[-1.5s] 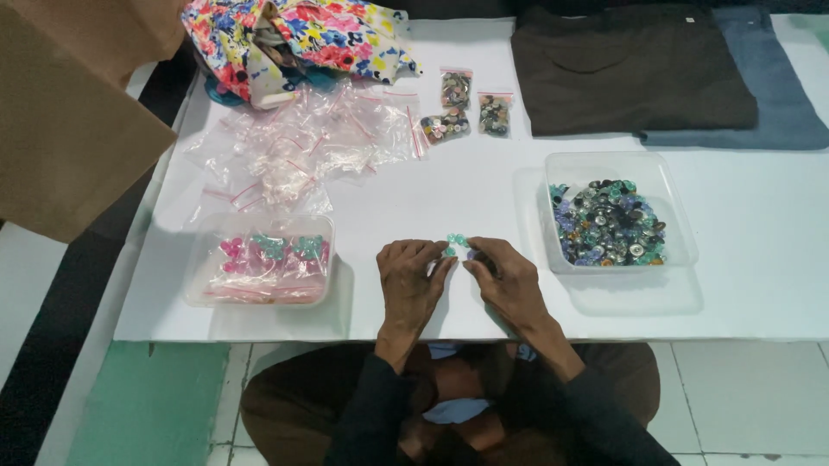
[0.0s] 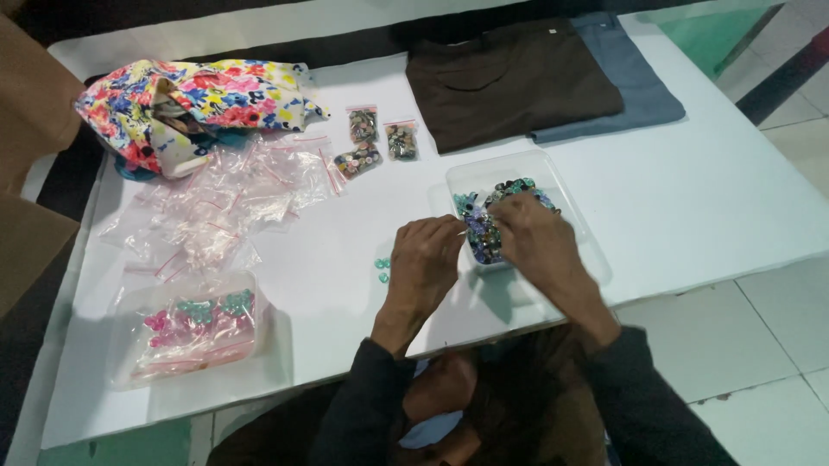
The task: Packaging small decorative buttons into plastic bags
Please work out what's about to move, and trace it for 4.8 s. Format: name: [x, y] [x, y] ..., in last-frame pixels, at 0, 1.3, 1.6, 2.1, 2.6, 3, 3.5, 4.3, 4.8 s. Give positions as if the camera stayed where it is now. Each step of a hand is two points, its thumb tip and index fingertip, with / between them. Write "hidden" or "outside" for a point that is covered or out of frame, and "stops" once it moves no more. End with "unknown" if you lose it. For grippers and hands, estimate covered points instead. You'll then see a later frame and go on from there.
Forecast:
left hand: [461, 237]/[465, 226] [463, 204]/[486, 185] [461, 203]/[477, 189] [464, 198]/[479, 177] [464, 210]/[478, 180] [463, 211]/[478, 184] [468, 207]/[477, 192] [463, 212]/[478, 189] [455, 205]/[465, 197]
right hand: [502, 221]/[490, 214] [512, 184]/[499, 187] [503, 201]/[500, 199] [484, 197]/[481, 194] [503, 189]/[496, 186] [496, 199]/[492, 193] [495, 195]/[495, 195] [491, 191]/[494, 192] [485, 203]/[493, 204]

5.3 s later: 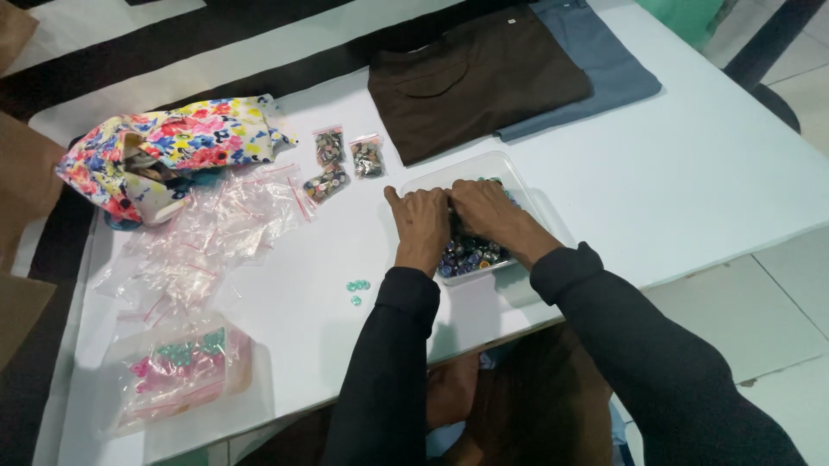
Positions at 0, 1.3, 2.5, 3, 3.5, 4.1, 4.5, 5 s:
left hand: [430, 212]/[435, 217] [394, 240]/[391, 231] [341, 313]/[329, 298] [339, 311]/[329, 295] [333, 309]/[329, 294] [335, 308]/[327, 292] [340, 307]/[329, 293] [342, 301]/[330, 290]
right hand: [460, 204]/[464, 207] [416, 228]/[411, 218] [356, 307]/[354, 284] [358, 307]/[358, 279] [359, 303]/[357, 279] stops

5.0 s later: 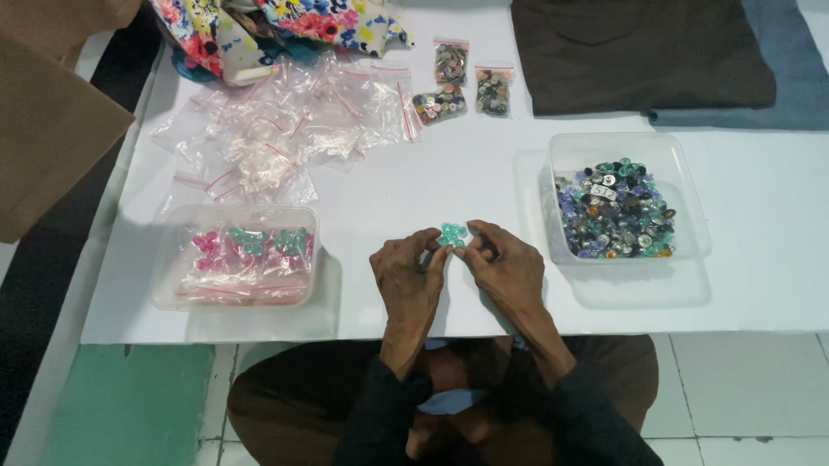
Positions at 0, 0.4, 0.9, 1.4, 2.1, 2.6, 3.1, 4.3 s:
left hand: [449, 248]/[439, 233] [450, 253]/[437, 232] [577, 218]/[590, 207] [560, 210]/[581, 180] [566, 195]/[582, 182] [444, 279]/[451, 264] [415, 259]/[408, 239] [637, 221]/[644, 208]
right hand: [459, 250]/[470, 224] [463, 248]/[478, 222] [604, 189]/[602, 184] [588, 186]/[582, 184] [588, 184]/[587, 171] [455, 267]/[456, 260] [443, 260]/[450, 250] [656, 234]/[656, 193]

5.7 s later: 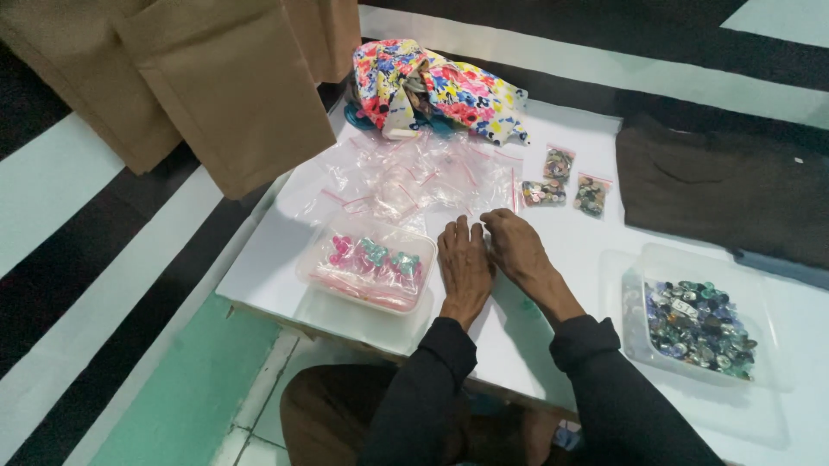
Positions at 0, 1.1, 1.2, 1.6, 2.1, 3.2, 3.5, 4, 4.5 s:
small clear zip bag with red seal: hidden [477, 161] [479, 160] [470, 162] [468, 174] [572, 253] [578, 258] [582, 287] [574, 288]
left hand: [483, 246]/[481, 230] [480, 241]/[466, 213] [481, 241]/[466, 212] [485, 245]/[472, 212] [477, 229]/[469, 207] [559, 275]/[566, 273] [567, 282]/[578, 273] [579, 292]/[586, 287] [557, 279]/[558, 280]
right hand: [486, 229]/[480, 220] [476, 175]/[473, 168] [474, 176]/[475, 172] [467, 175]/[469, 170] [483, 169]/[479, 172] [569, 269]/[574, 255] [575, 282]/[581, 255] [586, 286]/[592, 263] [591, 289]/[574, 280]

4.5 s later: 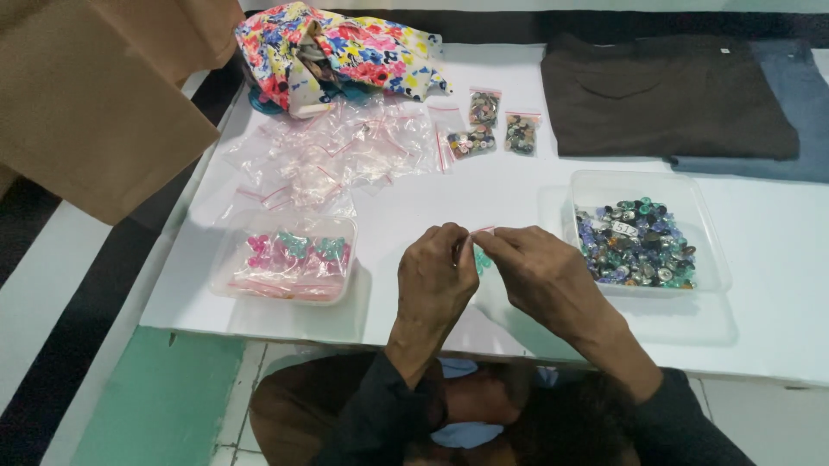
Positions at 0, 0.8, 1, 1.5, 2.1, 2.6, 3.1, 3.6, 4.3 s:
small clear zip bag with red seal: [481, 246] [489, 240] [491, 246] [491, 256] [443, 251] [451, 267] [456, 269] [449, 267] [444, 266]
left hand: [465, 240]/[468, 240] [470, 247]/[475, 249] [466, 245]/[469, 247] [478, 267]/[488, 258] [428, 245]/[431, 244] [433, 257]/[435, 256] [446, 255]/[444, 251] [443, 261]/[440, 254] [434, 258]/[431, 253]
right hand: [496, 244]/[474, 239] [513, 252]/[485, 242] [506, 253]/[484, 253] [512, 265]/[506, 263] [489, 267]/[485, 242] [500, 262]/[490, 251] [484, 241]/[471, 230] [470, 235]/[457, 220] [503, 258]/[491, 248]

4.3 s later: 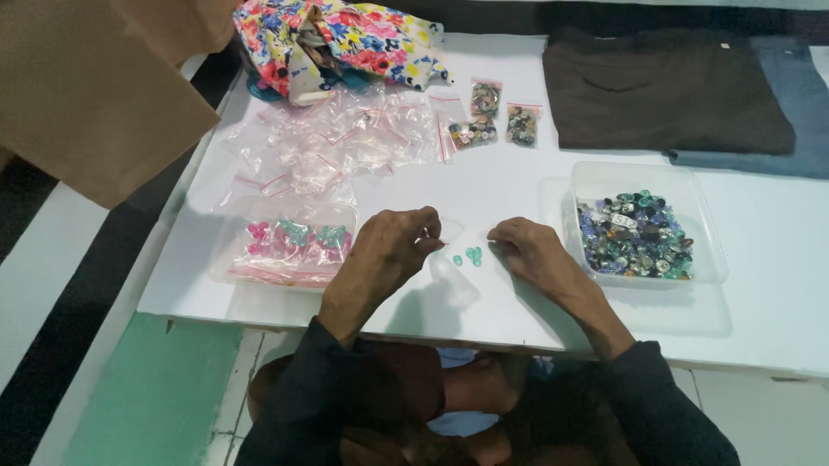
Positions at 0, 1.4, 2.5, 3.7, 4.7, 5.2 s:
teal translucent buttons: [471, 256] [469, 260] [467, 261] [448, 226] [424, 256] [449, 266]
left hand: [437, 247]/[434, 242] [429, 243]/[426, 239] [423, 245]/[419, 240] [430, 245]/[427, 242] [426, 244]/[420, 240] [450, 255]/[440, 204]
right hand: [504, 248]/[492, 238] [489, 259]/[469, 249] [487, 242]/[481, 229] [452, 227]/[440, 217] [438, 231]/[427, 211] [464, 249]/[462, 204]

